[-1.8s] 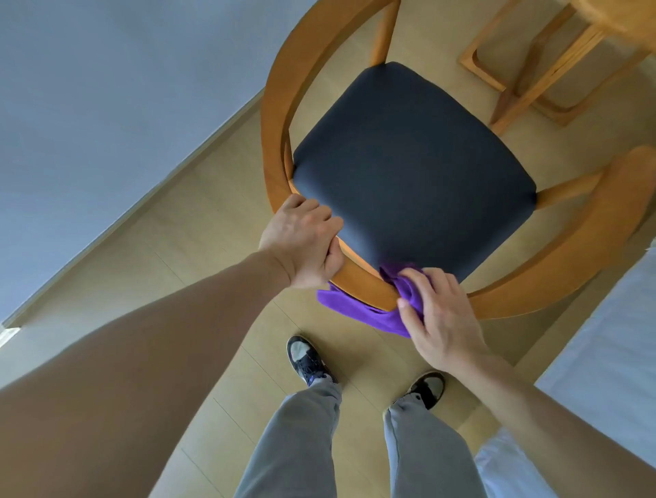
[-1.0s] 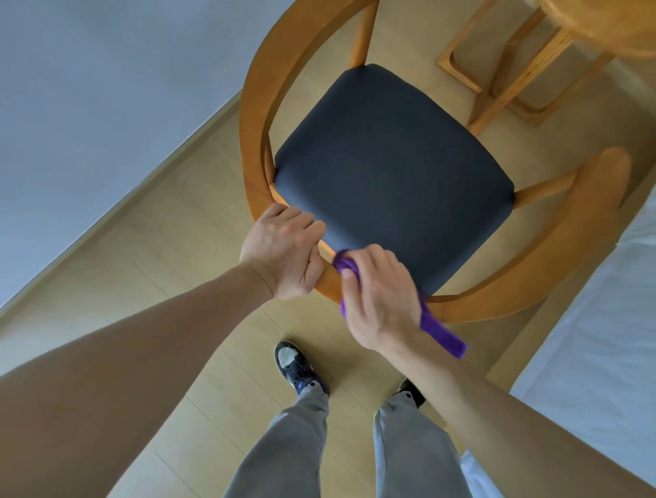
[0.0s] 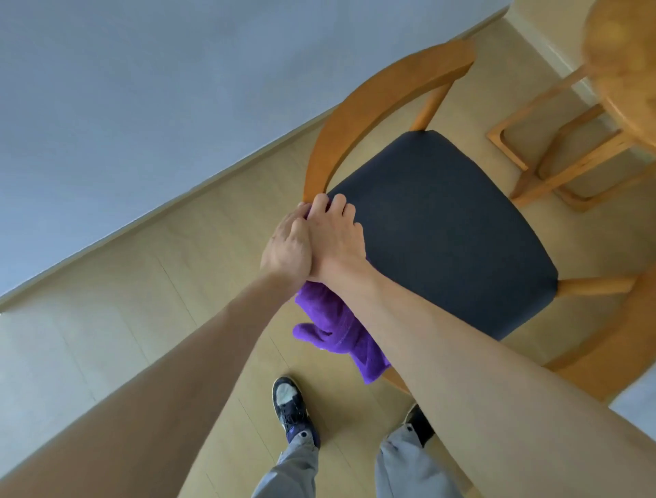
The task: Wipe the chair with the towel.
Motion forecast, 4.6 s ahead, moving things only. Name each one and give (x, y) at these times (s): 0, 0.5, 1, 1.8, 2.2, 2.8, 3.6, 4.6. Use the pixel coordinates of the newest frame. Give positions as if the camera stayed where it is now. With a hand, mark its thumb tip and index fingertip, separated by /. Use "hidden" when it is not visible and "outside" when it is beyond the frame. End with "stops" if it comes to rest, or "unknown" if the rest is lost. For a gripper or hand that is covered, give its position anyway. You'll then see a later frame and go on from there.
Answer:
purple towel: (336, 318) (369, 316) (323, 214) (328, 144) (358, 100) (361, 93) (373, 87) (406, 67)
left hand: (310, 222)/(310, 206) (346, 261)/(300, 254) (326, 195)/(302, 179) (327, 209)/(308, 190) (322, 204)/(296, 165) (318, 203)/(307, 190) (321, 199)/(311, 192) (376, 132)/(352, 109)
right hand: (294, 237)/(319, 204) (336, 233)/(338, 243) (302, 162)/(311, 154) (303, 176)/(313, 142) (350, 113)/(353, 87) (343, 101)/(359, 91) (344, 104)/(362, 90) (388, 70)/(408, 58)

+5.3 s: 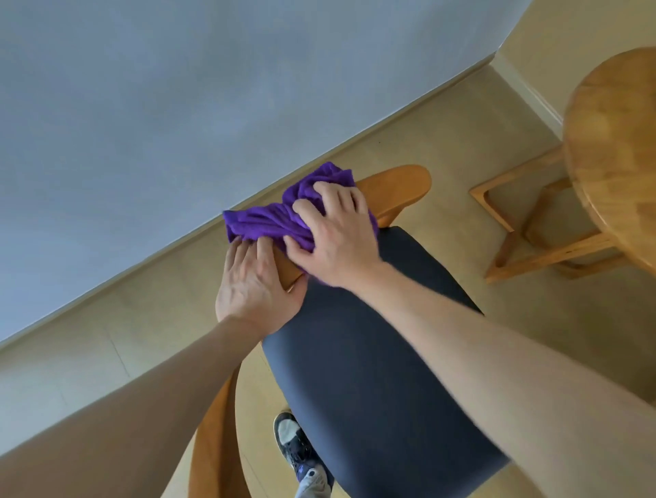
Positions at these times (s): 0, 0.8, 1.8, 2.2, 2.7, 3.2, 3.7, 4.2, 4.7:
purple towel: (300, 213) (376, 177) (293, 218) (364, 187) (361, 188) (295, 249) (318, 236) (235, 348) (241, 337)
left hand: (302, 274)/(272, 251) (305, 273)/(273, 247) (301, 276)/(272, 259) (306, 273)/(275, 235) (307, 272)/(277, 212) (305, 268)/(283, 219) (344, 241)/(317, 201) (249, 365)/(211, 350) (257, 342)/(213, 336)
right hand: (292, 233)/(306, 211) (367, 187)/(387, 171) (291, 242)/(299, 217) (335, 195)/(354, 183) (345, 195)/(362, 178) (361, 168)/(361, 152) (356, 173)/(360, 190) (351, 177)/(364, 190) (316, 205)/(328, 207)

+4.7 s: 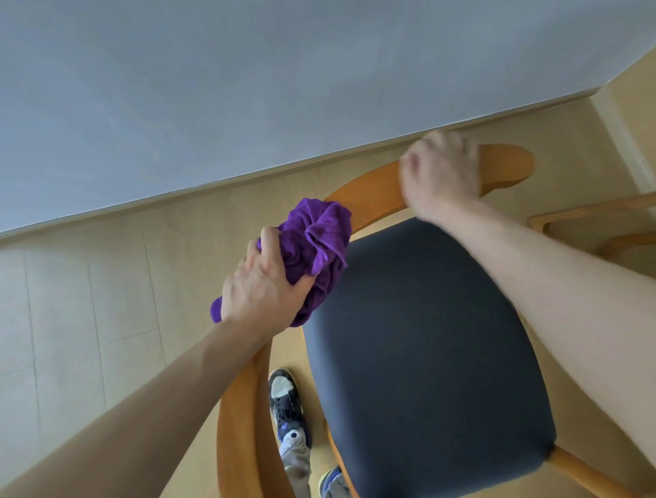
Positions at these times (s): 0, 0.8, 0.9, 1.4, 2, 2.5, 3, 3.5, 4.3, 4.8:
purple towel: (302, 257) (270, 340) (276, 318) (260, 392) outside (262, 452) (263, 438) outside outside outside
left hand: (317, 266)/(278, 247) (276, 341)/(242, 320) (280, 328)/(246, 310) (271, 393)/(223, 378) outside/(235, 476) (227, 414)/(248, 387) (226, 369)/(243, 350) outside/(257, 491) outside outside/(265, 477)
right hand: (410, 156)/(415, 166) (310, 206)/(323, 214) (310, 206)/(324, 214) (263, 276)/(251, 268) (226, 303)/(245, 300) (239, 295)/(256, 294) (256, 289)/(259, 283) (245, 292)/(259, 291) (248, 479)/(248, 415) (407, 489)/(395, 477)

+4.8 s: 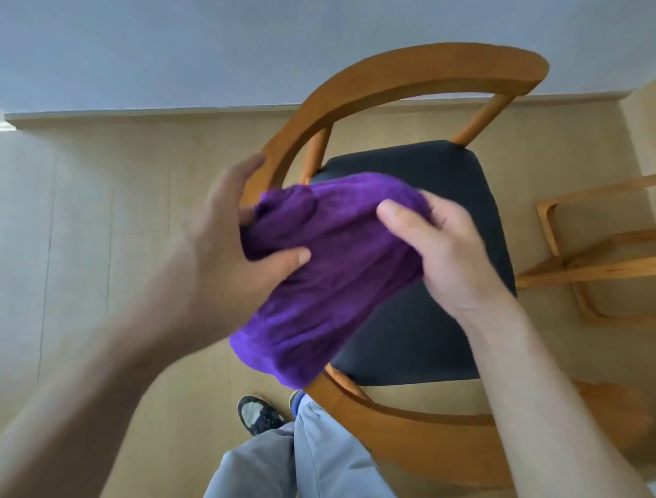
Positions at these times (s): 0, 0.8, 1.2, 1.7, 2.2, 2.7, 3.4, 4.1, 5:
purple towel: (326, 269) (526, 147) (426, 242) (421, 218) (444, 240) (429, 207) (447, 199) (451, 228) (435, 182)
left hand: (310, 257)/(276, 155) (473, 155)/(487, 114) (383, 293)/(398, 283) (378, 200)/(388, 169) (369, 198)/(397, 167) (368, 214)/(393, 175) (369, 198)/(399, 164) (373, 212)/(399, 175) (369, 200)/(396, 177)
right hand: (384, 201)/(375, 217) (577, 168)/(562, 177) (438, 280)/(451, 286) (409, 207)/(455, 193) (436, 239)/(440, 217) (389, 212)/(400, 195) (395, 177)/(408, 176) (446, 197)/(465, 188) (408, 173)/(413, 149)

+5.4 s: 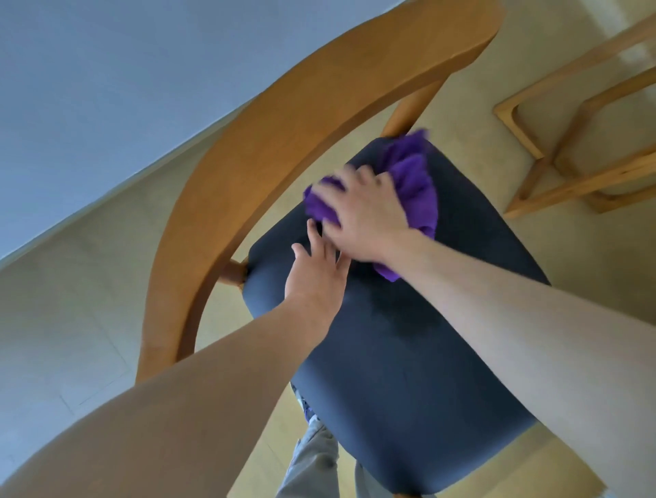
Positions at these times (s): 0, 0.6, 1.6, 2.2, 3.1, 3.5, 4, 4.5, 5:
purple towel: (387, 200) (368, 210) (404, 198) (453, 209) (456, 218) (502, 286) (488, 280) (461, 244) (499, 308)
left hand: (334, 286)/(345, 233) (335, 286)/(345, 234) (356, 244)/(360, 173) (346, 271)/(397, 177) (348, 270)/(396, 173) (348, 271)/(397, 173) (349, 271)/(395, 178) (348, 274)/(394, 180) (406, 275)/(487, 198)
right hand: (324, 216)/(323, 186) (320, 217)/(317, 192) (365, 210)/(368, 175) (419, 190)/(430, 152) (435, 195)/(447, 165) (479, 271)/(496, 239) (482, 254)/(501, 220) (442, 205)/(460, 172) (500, 261)/(534, 256)

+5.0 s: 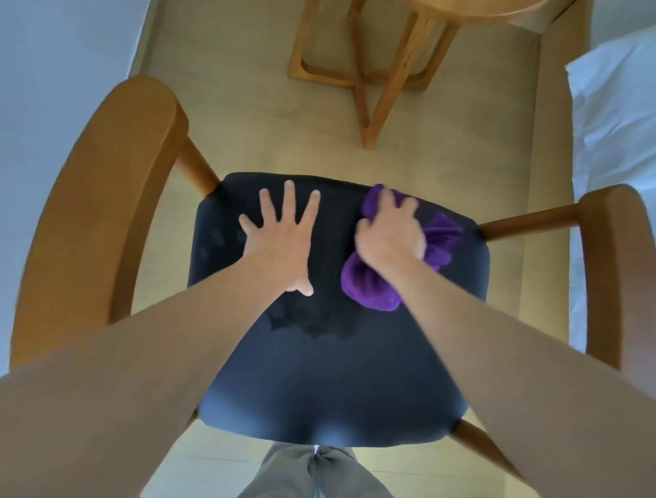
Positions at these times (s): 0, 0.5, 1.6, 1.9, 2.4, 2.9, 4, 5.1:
purple towel: (395, 249) (441, 262) (369, 260) (421, 271) (425, 257) (451, 275) (438, 312) (396, 340)
left hand: (311, 291)/(313, 186) (319, 292)/(333, 189) (320, 290)/(333, 195) (326, 289)/(362, 204) (351, 293)/(396, 215) (352, 292)/(402, 213) (348, 265)/(439, 229) (352, 263)/(416, 232)
right hand: (366, 217)/(386, 191) (457, 223)/(466, 222) (349, 232)/(365, 203) (431, 241)/(444, 213) (407, 213)/(421, 195) (484, 270)/(506, 270) (402, 281)/(422, 262) (374, 306)/(416, 284)

